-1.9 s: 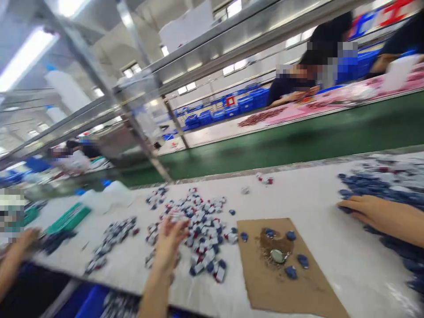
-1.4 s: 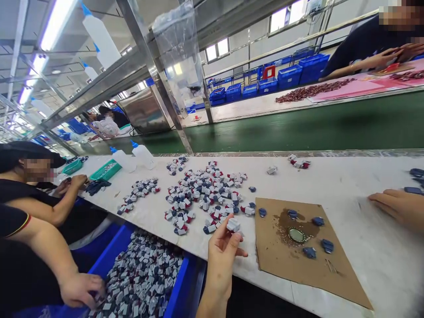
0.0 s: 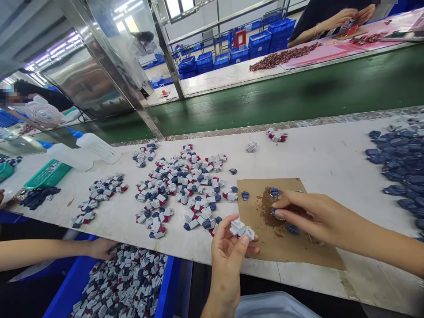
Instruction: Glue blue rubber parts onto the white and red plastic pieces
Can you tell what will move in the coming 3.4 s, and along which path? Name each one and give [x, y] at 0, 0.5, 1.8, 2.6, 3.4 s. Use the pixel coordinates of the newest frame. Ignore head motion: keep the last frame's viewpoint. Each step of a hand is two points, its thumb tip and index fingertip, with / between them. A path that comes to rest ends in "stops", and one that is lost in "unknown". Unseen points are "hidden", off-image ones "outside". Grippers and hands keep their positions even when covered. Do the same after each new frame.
white and red plastic piece: [242, 230] [256, 243] [293, 274] hidden hidden
blue rubber part: [278, 215] [273, 237] hidden hidden hidden
left hand: [251, 232]/[238, 215] [268, 248]/[250, 229] [282, 272]/[299, 266] [222, 223]/[223, 202] [179, 227]/[156, 211]
right hand: [275, 214]/[282, 221] [270, 236]/[281, 248] unknown

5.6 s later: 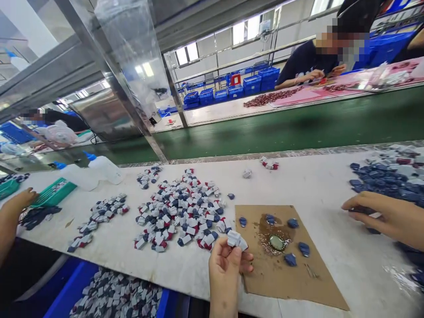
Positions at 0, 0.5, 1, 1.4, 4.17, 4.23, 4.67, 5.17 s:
white and red plastic piece: [237, 240] [234, 252] [232, 255] [233, 256] hidden hidden hidden [218, 260]
blue rubber part: [361, 210] [292, 233] [284, 239] [277, 239] hidden hidden hidden hidden
left hand: [243, 243]/[238, 242] [220, 248]/[230, 245] [233, 260]/[227, 249] [228, 255]/[230, 262] unknown
right hand: [353, 202]/[342, 212] [290, 236]/[270, 232] [283, 243]/[275, 239] [278, 240]/[279, 247] unknown

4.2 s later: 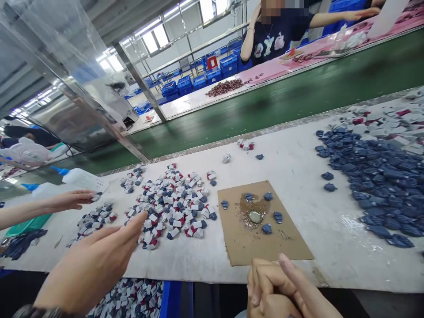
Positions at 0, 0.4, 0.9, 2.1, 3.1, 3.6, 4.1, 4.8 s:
white and red plastic piece: [211, 177] [211, 177] [211, 177] [205, 174] [185, 227] [189, 232] [240, 262] [237, 247]
blue rubber part: [259, 157] [259, 157] [259, 157] [258, 156] [260, 181] [277, 193] [280, 234] [260, 216]

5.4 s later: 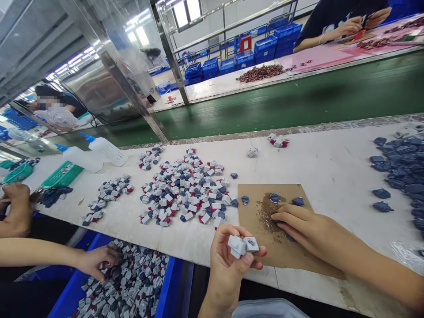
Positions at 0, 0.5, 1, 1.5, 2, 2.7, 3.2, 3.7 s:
white and red plastic piece: [242, 246] [247, 252] [258, 253] [264, 262] [265, 263] [269, 276] [268, 260] [287, 269]
blue rubber part: hidden hidden [291, 228] [288, 251] [282, 256] [280, 267] [285, 263] hidden
left hand: [259, 250]/[239, 239] [262, 256]/[253, 244] [272, 258]/[261, 243] [281, 268]/[270, 254] [279, 271]/[271, 254] [270, 270]/[274, 262] [277, 274]/[271, 262] [290, 268]/[295, 250]
right hand: [283, 222]/[272, 222] [283, 222]/[276, 225] [292, 226]/[286, 219] [292, 257]/[291, 261] [291, 260]/[286, 263] [286, 273]/[309, 299] [266, 193]/[258, 214] [277, 202]/[257, 258]

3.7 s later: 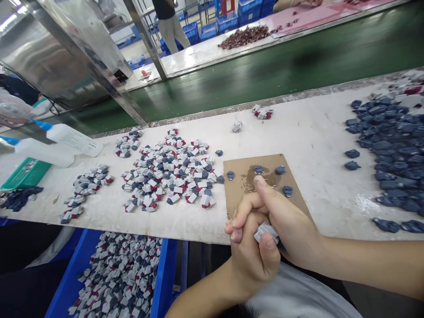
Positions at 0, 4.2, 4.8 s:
white and red plastic piece: hidden [222, 160] [230, 193]
left hand: [269, 232]/[274, 214] [240, 156]/[228, 158] [235, 185]/[231, 193]
right hand: [256, 168]/[238, 228] [375, 185]/[352, 183] [353, 183]/[339, 179]

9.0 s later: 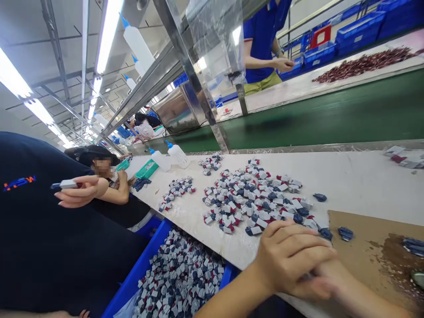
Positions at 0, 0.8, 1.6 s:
white plastic piece with blue tip: hidden [224, 168] [370, 241]
left hand: [335, 281]/[340, 265] [230, 168]/[229, 168] [355, 240]/[350, 220]
right hand: [280, 229]/[264, 254] [296, 214]/[283, 204] [382, 241]/[391, 244]

